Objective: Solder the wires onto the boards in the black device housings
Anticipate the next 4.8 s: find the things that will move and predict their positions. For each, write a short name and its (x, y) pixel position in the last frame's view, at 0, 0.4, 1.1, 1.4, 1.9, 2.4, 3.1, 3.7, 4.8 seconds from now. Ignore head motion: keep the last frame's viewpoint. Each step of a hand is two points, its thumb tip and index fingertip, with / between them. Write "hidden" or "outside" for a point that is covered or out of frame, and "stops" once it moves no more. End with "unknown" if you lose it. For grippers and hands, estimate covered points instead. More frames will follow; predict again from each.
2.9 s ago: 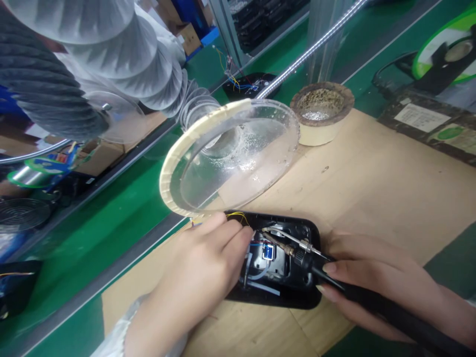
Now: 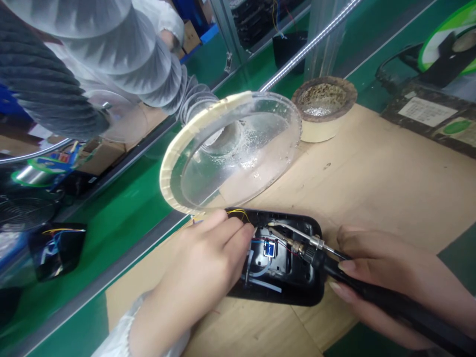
black soldering iron with solder feed tube: (361, 286) (363, 287) (376, 281) (393, 289) (425, 298) (400, 159) (416, 165) (412, 167) (427, 166)
black device housing with wires: (271, 257) (272, 256) (272, 257) (271, 257) (272, 253) (271, 251) (273, 254) (273, 254) (290, 321)
right hand: (338, 270)/(338, 279) (341, 275)/(341, 277) (354, 273)/(369, 293) (359, 270)/(373, 278) (384, 280)/(414, 298) (383, 141)/(387, 120) (376, 155)/(374, 141) (371, 159)/(370, 145) (389, 159)/(389, 147)

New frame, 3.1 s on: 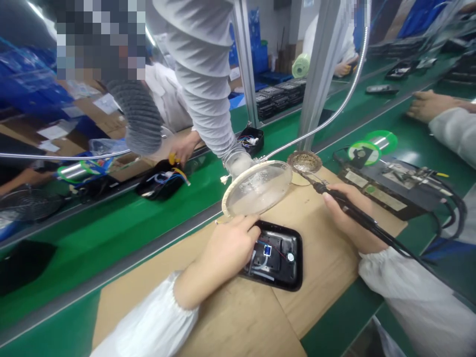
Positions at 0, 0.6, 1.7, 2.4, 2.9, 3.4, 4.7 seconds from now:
black soldering iron with solder feed tube: (342, 201) (342, 202) (346, 202) (368, 208) (358, 265) (345, 269) (349, 267)
black device housing with wires: (268, 255) (268, 255) (283, 256) (279, 256) (270, 257) stops
left hand: (253, 233)/(254, 236) (252, 232)/(254, 236) (299, 349)/(296, 338) (283, 233)/(281, 240) (274, 239)/(275, 242) (273, 241)/(269, 247) (272, 240)/(270, 246)
right hand: (326, 194)/(326, 188) (324, 196)/(324, 189) (330, 197)/(331, 191) (349, 202)/(349, 195) (343, 262)/(348, 258) (330, 264)/(340, 273) (337, 264)/(339, 262)

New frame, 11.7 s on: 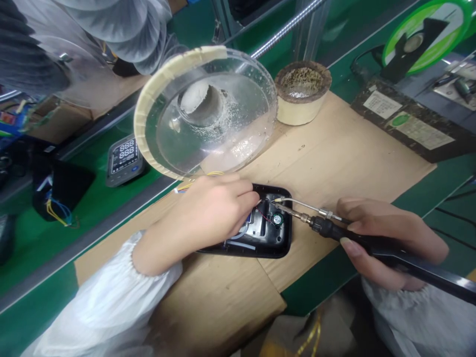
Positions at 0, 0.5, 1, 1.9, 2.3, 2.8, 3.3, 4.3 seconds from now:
black soldering iron with solder feed tube: (358, 241) (346, 241) (341, 238) (343, 238) (348, 241) (350, 243) (350, 243) outside
left hand: (254, 203)/(249, 208) (254, 203)/(248, 209) (254, 204)/(248, 209) (255, 204)/(249, 209) (255, 203)/(249, 209) (255, 204)/(249, 209) (255, 203)/(249, 208) (257, 194)/(255, 199)
right hand: (344, 236)/(356, 241) (326, 236)/(335, 240) (325, 236)/(329, 237) (326, 236)/(331, 238) (331, 237)/(336, 241) (332, 239)/(346, 255) (333, 237)/(345, 250) (436, 111)/outside

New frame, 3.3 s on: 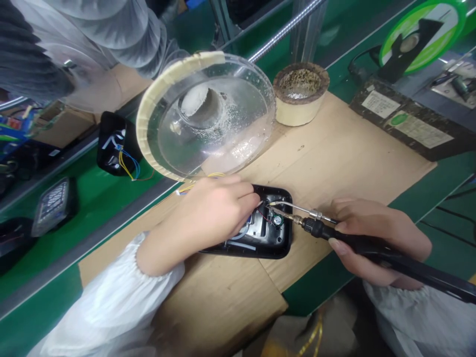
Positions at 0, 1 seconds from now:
black soldering iron with solder feed tube: (350, 241) outside
left hand: (255, 203)/(249, 208) (257, 194)/(255, 199)
right hand: (333, 236)/(344, 249) (433, 109)/outside

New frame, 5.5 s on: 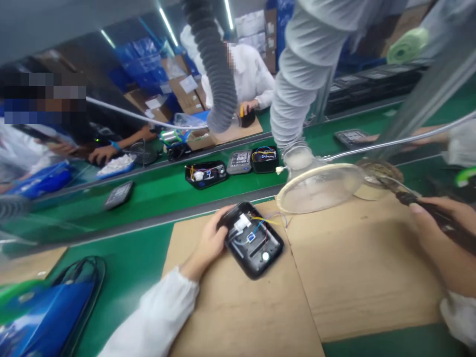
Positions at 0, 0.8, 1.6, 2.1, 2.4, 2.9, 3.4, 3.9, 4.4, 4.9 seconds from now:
black soldering iron with solder feed tube: hidden (435, 223) (429, 225) (430, 217) (430, 213) (435, 217) (442, 218) stops
black device housing with wires: (251, 240) (314, 293) (325, 276) (325, 276) (325, 276) (325, 276) (325, 276) (321, 272) (322, 274) (318, 272)
left hand: (227, 225)/(234, 208) (288, 288)/(309, 289) (369, 233)/(352, 226) (412, 210)/(421, 223) (424, 234)/(412, 230) (325, 224)/(321, 230) (324, 228)/(330, 230) (331, 240)/(314, 237) (322, 232)/(307, 240) (332, 247)/(321, 253)

